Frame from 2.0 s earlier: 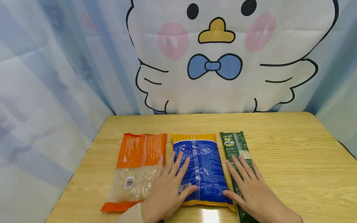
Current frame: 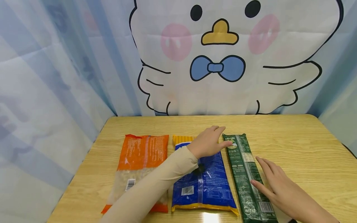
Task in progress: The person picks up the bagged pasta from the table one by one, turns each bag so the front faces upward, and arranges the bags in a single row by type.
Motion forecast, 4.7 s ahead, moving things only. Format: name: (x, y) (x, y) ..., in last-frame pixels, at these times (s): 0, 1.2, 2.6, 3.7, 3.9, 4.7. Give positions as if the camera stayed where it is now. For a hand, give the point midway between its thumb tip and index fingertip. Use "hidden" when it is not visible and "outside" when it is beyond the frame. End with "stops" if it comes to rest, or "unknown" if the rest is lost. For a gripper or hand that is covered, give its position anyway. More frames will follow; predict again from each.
green spaghetti packet: (247, 175) (247, 175) (249, 172) (252, 173) stops
left hand: (229, 134) (233, 137) (232, 136) (234, 129) stops
right hand: (252, 169) (256, 171) (255, 171) (251, 164) (251, 164) (254, 161)

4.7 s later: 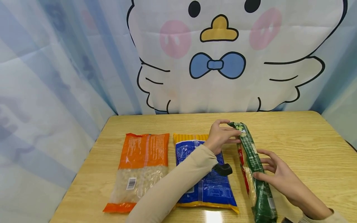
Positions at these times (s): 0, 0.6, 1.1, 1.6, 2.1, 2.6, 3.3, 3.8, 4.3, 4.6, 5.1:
green spaghetti packet: (253, 169) (253, 164) (250, 163) (246, 159) (249, 157) (252, 156) (256, 155) (252, 159) (254, 161) (257, 163) (262, 165)
left hand: (236, 126) (239, 132) (239, 137) (235, 136) (236, 135) (239, 133) (240, 132) (237, 133) (238, 135) (241, 137) (247, 141)
right hand: (254, 159) (258, 154) (256, 151) (258, 154) (252, 156) (257, 156) (263, 154) (262, 156) (265, 159) (268, 161) (273, 164)

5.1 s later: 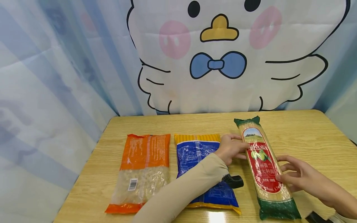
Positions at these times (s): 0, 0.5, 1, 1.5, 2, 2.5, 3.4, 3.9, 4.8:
green spaghetti packet: (264, 165) (269, 170) stops
left hand: (248, 141) (253, 146) (258, 146) (254, 143) (244, 136) (229, 131) (190, 126) (179, 131) (181, 141)
right hand: (275, 164) (279, 168) (282, 169) (279, 156) (272, 154) (262, 154) (237, 154) (227, 159) (222, 166)

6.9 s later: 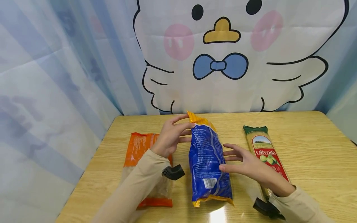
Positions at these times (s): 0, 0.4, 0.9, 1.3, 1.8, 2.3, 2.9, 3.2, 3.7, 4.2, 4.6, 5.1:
blue and yellow orecchiette bag: (209, 160) (211, 160) (210, 157) (212, 154) (212, 151) (211, 150) (212, 149) (209, 148) (208, 141) (208, 143) (209, 143) (211, 147)
left hand: (193, 119) (197, 116) (200, 117) (199, 120) (195, 128) (198, 133) (201, 131) (196, 129) (192, 123) (193, 124) (189, 122) (187, 122)
right hand: (222, 152) (217, 150) (219, 149) (222, 147) (226, 146) (224, 147) (226, 146) (225, 143) (220, 142) (222, 143) (224, 142) (225, 144)

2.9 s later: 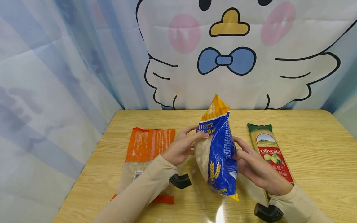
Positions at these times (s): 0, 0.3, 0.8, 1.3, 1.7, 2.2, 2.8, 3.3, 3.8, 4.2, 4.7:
blue and yellow orecchiette bag: (216, 148) (214, 147) (213, 140) (213, 142) (214, 141) (215, 146) (216, 150) (216, 151) (209, 148) stops
left hand: (205, 129) (200, 126) (197, 120) (198, 121) (193, 119) (190, 119) (185, 121) (187, 117) (183, 112) stops
right hand: (230, 145) (230, 141) (226, 141) (227, 142) (229, 141) (230, 143) (232, 141) (232, 150) (229, 157) (226, 160) (231, 160)

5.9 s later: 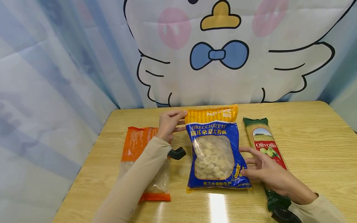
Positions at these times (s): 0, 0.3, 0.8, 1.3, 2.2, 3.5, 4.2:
blue and yellow orecchiette bag: (215, 148) (219, 152) (222, 155) stops
left hand: (188, 111) (191, 114) (195, 117) (188, 120) (157, 126) (125, 134) (129, 135)
right hand: (239, 158) (243, 162) (247, 165) (245, 156) (203, 155) (165, 172) (165, 172)

